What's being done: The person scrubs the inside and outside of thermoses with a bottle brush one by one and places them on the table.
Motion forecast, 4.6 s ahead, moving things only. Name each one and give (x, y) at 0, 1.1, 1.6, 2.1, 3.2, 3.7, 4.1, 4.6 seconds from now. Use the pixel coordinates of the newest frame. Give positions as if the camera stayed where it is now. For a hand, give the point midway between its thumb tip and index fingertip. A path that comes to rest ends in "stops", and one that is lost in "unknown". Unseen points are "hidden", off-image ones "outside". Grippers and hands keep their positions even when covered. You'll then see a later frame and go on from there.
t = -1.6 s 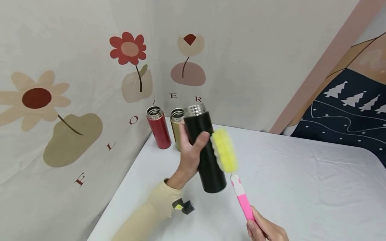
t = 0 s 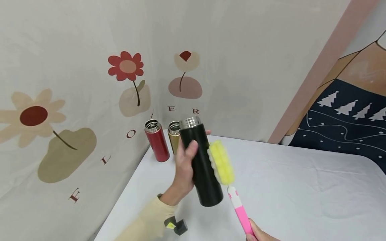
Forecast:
black thermos: (201, 162) (180, 149) (195, 158) (205, 164) (196, 154) (206, 164) (203, 162) (171, 134)
yellow sponge bottle brush with pink handle: hidden hidden (228, 198) (226, 174) (232, 196) (229, 167) (228, 170) (242, 193)
left hand: (190, 136) (171, 129) (181, 133) (196, 142) (186, 133) (195, 140) (197, 141) (164, 119)

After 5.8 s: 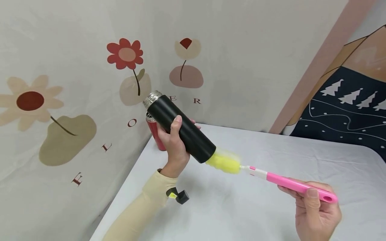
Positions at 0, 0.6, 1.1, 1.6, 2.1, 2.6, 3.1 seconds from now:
black thermos: (180, 128) (176, 130) (179, 133) (178, 134) (178, 135) (183, 139) (188, 138)
yellow sponge bottle brush with pink handle: hidden (268, 178) (247, 183) (269, 178) (254, 186) (272, 179) (256, 183)
left hand: (169, 114) (166, 117) (170, 120) (169, 122) (171, 124) (174, 127) (180, 128)

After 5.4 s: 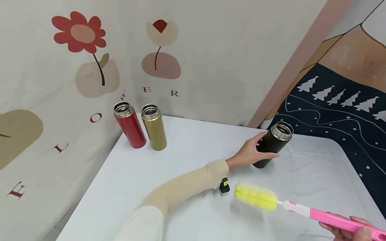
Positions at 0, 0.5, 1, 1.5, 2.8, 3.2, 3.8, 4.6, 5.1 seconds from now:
gold thermos: (154, 127) (154, 127) (154, 127) (154, 127) (192, 163) (196, 169) (209, 181) (203, 181) (199, 178)
yellow sponge bottle brush with pink handle: hidden hidden (286, 195) (284, 191) hidden (265, 183) (238, 190) (270, 191) (283, 192)
left hand: (269, 144) (224, 142) (154, 130) (149, 122) (195, 164) (200, 170) (210, 181) (212, 184) (208, 182)

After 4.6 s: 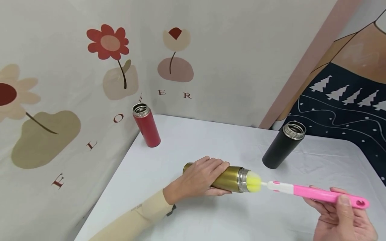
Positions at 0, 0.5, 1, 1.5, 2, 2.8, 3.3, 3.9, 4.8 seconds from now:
gold thermos: (216, 177) (212, 174) (213, 171) (224, 185) (216, 177) (212, 175) (209, 174) (221, 185) (207, 179)
yellow sponge bottle brush with pink handle: (282, 187) (295, 189) (288, 189) (262, 193) (271, 188) (289, 188) (270, 187) (258, 192) (280, 191)
left hand: (224, 180) (221, 177) (223, 173) (233, 188) (227, 179) (226, 177) (222, 179) (233, 193) (217, 181)
right hand: (335, 191) (351, 198) (343, 204) (291, 194) (324, 193) (341, 196) (319, 194) (288, 192) (328, 197)

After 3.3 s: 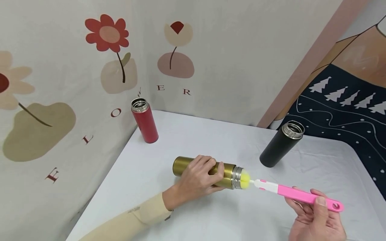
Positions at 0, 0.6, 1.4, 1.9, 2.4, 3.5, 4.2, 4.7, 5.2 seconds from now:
gold thermos: (208, 172) (219, 183) (206, 176) (209, 175) (212, 172) (218, 179) (213, 173) (215, 173) (216, 175)
yellow sponge bottle brush with pink handle: (268, 185) (257, 190) (277, 190) (280, 188) (271, 187) (274, 193) (290, 192) (277, 192) (261, 189)
left hand: (221, 177) (231, 191) (216, 179) (221, 175) (223, 172) (225, 185) (221, 175) stops
right hand: (316, 193) (286, 191) (324, 196) (323, 197) (316, 198) (328, 204) (339, 209) (328, 209) (306, 202)

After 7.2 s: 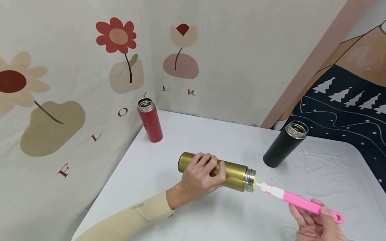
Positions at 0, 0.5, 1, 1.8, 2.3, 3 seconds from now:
gold thermos: (217, 172) (222, 181) (218, 181) (212, 175) (204, 170) (204, 169)
yellow sponge bottle brush with pink handle: hidden (259, 195) (274, 193) (295, 190) (307, 176) hidden
left hand: (219, 170) (233, 181) (223, 184) (223, 179) (216, 173) (216, 172)

